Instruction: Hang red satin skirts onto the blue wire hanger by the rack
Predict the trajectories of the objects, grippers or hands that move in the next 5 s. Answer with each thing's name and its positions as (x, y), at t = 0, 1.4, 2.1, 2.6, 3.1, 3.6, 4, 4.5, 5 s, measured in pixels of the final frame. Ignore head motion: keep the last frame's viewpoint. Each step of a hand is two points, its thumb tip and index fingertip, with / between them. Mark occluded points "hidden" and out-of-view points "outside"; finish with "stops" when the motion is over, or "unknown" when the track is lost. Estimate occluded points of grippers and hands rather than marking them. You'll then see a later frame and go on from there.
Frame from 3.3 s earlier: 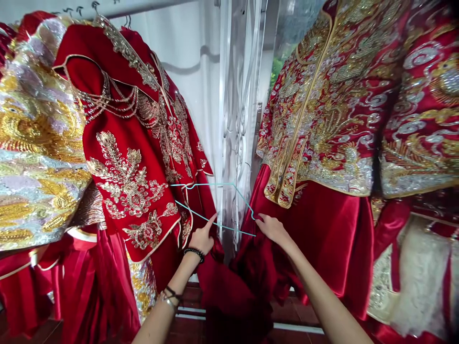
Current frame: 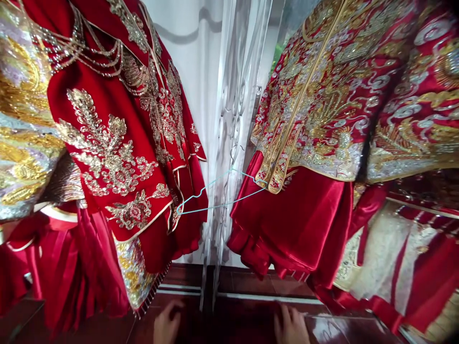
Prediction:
dark red satin skirt: hidden (208, 306) (191, 294) (188, 300) (188, 306) (199, 319) (199, 322) (204, 312) (200, 308)

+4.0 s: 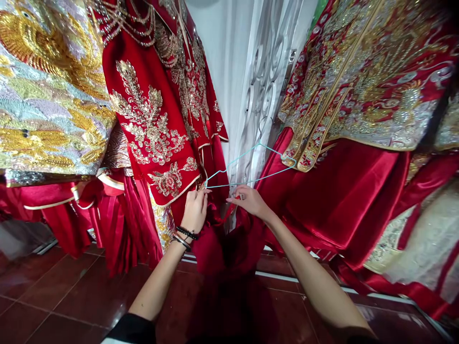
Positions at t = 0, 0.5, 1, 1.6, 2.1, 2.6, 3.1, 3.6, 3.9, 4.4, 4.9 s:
dark red satin skirt: (228, 268) (233, 260) (229, 258) (225, 256) (217, 254) (217, 250) (228, 244) (235, 249) (236, 254) (233, 253) (234, 257)
left hand: (207, 195)/(213, 191) (228, 215)/(221, 206) (225, 216)/(224, 213) (216, 208)/(218, 205) (208, 200)/(213, 201) (206, 185)/(203, 183) (225, 173)/(225, 174) (233, 177)/(232, 183) (229, 176)/(232, 178) (210, 204)/(205, 207) (203, 222)/(201, 216)
right hand: (229, 198)/(238, 201) (221, 193)/(232, 198) (219, 192)/(230, 197) (209, 197)/(220, 201) (207, 197)/(205, 194) (225, 191)/(228, 194) (244, 192)/(245, 196) (253, 199)/(253, 203) (255, 204)/(254, 208) (250, 208)/(251, 212) (249, 211)/(250, 214)

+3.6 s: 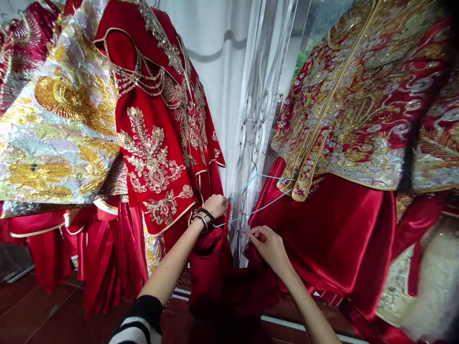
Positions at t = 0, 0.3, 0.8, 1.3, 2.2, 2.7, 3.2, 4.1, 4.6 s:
dark red satin skirt: (229, 291) (231, 298) (228, 296) (229, 300) (236, 300) (239, 294) (240, 284) (227, 279) (227, 275)
left hand: (229, 207)/(228, 213) (225, 205)/(228, 208) (206, 234)/(200, 236) (197, 254)/(195, 247) (215, 217)/(219, 218) (224, 210)/(224, 216) (225, 208)/(230, 214) (216, 211)/(220, 213) (217, 208)/(219, 208)
right hand: (249, 232)/(249, 236) (250, 238)/(251, 242) (245, 242)/(247, 246) (245, 245)/(246, 248) (251, 240)/(250, 241) (252, 233)/(251, 235) (253, 226)/(251, 229) (241, 209)/(234, 194) (236, 200)/(230, 193)

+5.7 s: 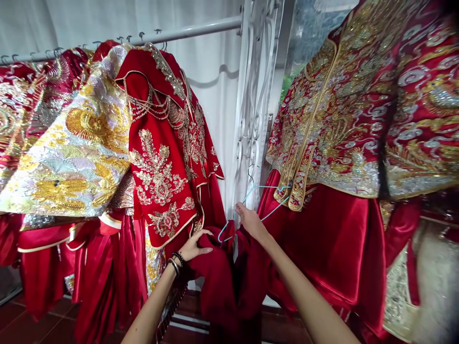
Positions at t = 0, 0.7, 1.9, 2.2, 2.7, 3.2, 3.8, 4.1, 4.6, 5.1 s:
dark red satin skirt: (232, 289) (231, 280) (238, 280) (238, 281) (236, 283) (234, 283) (228, 271) (229, 271) (232, 274) (236, 281)
left hand: (213, 252)/(213, 238) (216, 223)/(221, 223) (236, 227)/(234, 217) (234, 221)/(231, 218) (232, 222)/(221, 219) (226, 217)/(221, 224) (225, 214)/(222, 216) (231, 216)/(225, 209) (230, 216)/(227, 213) (221, 208)/(218, 207)
right hand: (237, 209)/(235, 212) (229, 206)/(228, 208) (236, 209)/(234, 212) (235, 208)/(233, 211) (234, 208)/(233, 211) (234, 208)/(232, 210) (228, 204)/(226, 208) (229, 204)/(227, 208) (230, 205)/(227, 208) (252, 226)/(250, 210)

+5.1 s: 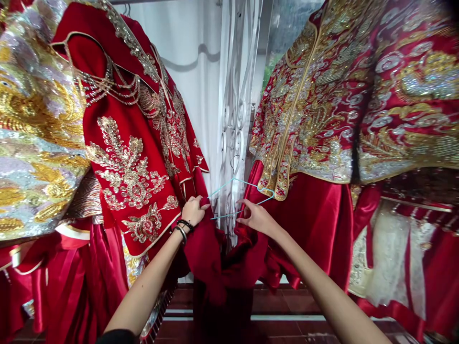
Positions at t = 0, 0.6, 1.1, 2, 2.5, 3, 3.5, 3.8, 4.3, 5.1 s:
dark red satin skirt: (226, 277) (231, 279) (234, 284) (236, 291) (238, 296) (233, 298) (233, 281) (232, 274) (230, 270) (235, 273)
left hand: (207, 204)/(204, 203) (210, 204)/(207, 203) (212, 206)/(208, 204) (218, 204)/(214, 206) (218, 205)/(214, 207) (218, 207)/(214, 207) (217, 205)/(213, 206) (221, 207)/(215, 209) (231, 221)/(230, 226) (246, 229)/(246, 232)
right hand: (239, 220)/(237, 204) (258, 251)/(265, 244) (273, 248)/(261, 246) (285, 259)/(278, 261) (295, 271)/(285, 273) (282, 253)/(272, 252) (259, 217)/(255, 210) (250, 216)/(245, 209) (250, 213)/(246, 207) (260, 216)/(254, 214)

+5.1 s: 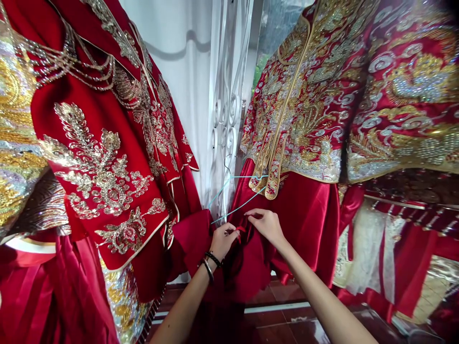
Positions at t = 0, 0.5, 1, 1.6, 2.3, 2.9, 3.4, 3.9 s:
dark red satin skirt: (227, 279) (231, 281) (234, 277) (235, 276) (233, 272) (232, 273) (236, 273) (237, 276)
left hand: (238, 231)/(238, 234) (247, 232)/(248, 240) (257, 225)/(263, 226) (250, 225)/(261, 223) (241, 218)/(254, 223) (195, 225)/(205, 210) (212, 227)/(214, 208) (227, 211)/(218, 203)
right hand: (252, 217)/(245, 215) (265, 220)/(260, 217) (264, 224)/(261, 221) (263, 226)/(271, 223) (249, 222)/(258, 203) (259, 217)/(276, 199) (255, 218)/(272, 200) (252, 217)/(268, 199)

